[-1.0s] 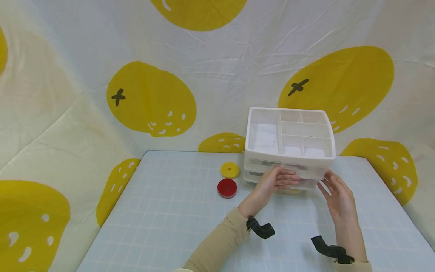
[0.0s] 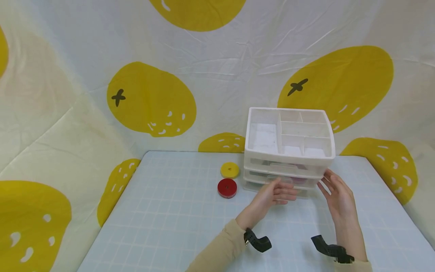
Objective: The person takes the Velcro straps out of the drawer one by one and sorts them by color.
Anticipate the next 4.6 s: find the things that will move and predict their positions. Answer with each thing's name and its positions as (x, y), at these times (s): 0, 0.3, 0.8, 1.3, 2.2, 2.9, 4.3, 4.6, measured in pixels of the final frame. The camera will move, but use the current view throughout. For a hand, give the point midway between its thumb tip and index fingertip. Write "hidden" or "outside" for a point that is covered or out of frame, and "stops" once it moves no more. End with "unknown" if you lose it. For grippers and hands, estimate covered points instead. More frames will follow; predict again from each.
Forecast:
clear plastic drawer: (281, 181) (281, 181) (282, 180) (281, 180) (283, 184) (283, 195) (284, 203) (285, 203)
left hand: (289, 184) (285, 186) (282, 182) (284, 182) (285, 193) (288, 207) (292, 228) (294, 237)

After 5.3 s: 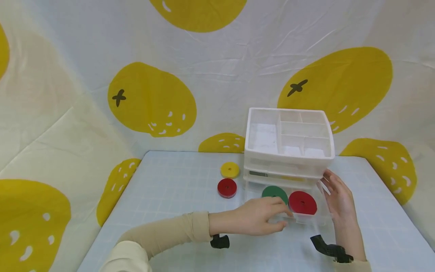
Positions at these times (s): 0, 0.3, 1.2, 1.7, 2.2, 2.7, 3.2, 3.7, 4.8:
green Velcro roll: (275, 195) (275, 195) (275, 195) (275, 199) (275, 199) (272, 196) (271, 191) (265, 188) (239, 189)
left hand: (290, 225) (284, 210) (277, 202) (278, 206) (277, 206) (275, 203) (273, 199) (269, 195) (244, 195)

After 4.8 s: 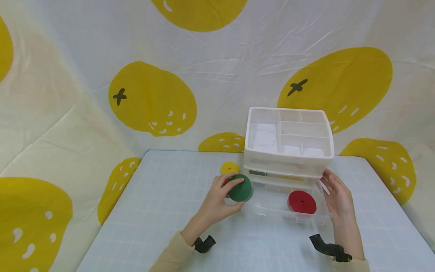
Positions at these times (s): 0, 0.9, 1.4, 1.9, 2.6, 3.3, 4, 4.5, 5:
green Velcro roll: (239, 188) (224, 203) (224, 208) stops
left hand: (244, 194) (228, 208) (228, 212) (227, 212) (227, 213) (222, 205) (229, 196) (247, 190) (267, 186)

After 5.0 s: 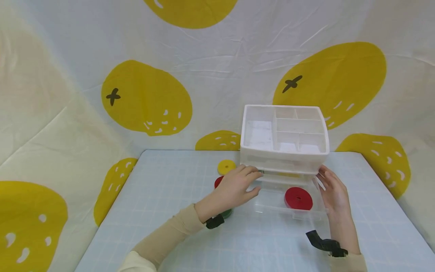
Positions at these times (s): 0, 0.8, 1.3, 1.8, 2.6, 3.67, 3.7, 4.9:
red Velcro roll: (298, 199) (298, 199) (298, 199) (299, 201) (299, 201) (287, 189) (287, 189) (241, 181)
left hand: (263, 184) (292, 192) (300, 203) (304, 208) (304, 210) (292, 196) (291, 196) (246, 187)

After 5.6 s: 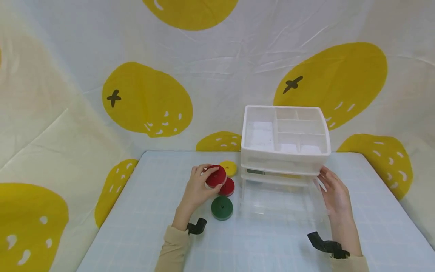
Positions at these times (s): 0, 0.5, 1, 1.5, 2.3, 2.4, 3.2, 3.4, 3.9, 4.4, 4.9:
red Velcro roll: (215, 177) (205, 178) (203, 182) stops
left hand: (219, 180) (209, 180) (206, 182) (206, 183) (200, 181) (202, 182) (229, 188) (235, 190) (260, 208) (283, 229) (287, 229)

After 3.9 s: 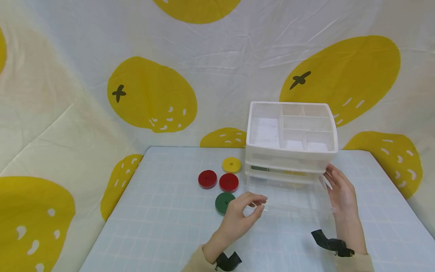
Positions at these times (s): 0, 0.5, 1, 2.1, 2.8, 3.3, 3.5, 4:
clear plastic drawer: (286, 197) (286, 197) (286, 197) (286, 196) (286, 196) (286, 193) (286, 192) (285, 187)
left hand: (265, 206) (288, 226) (292, 227) (290, 215) (292, 213) (292, 209) (293, 207) (292, 199)

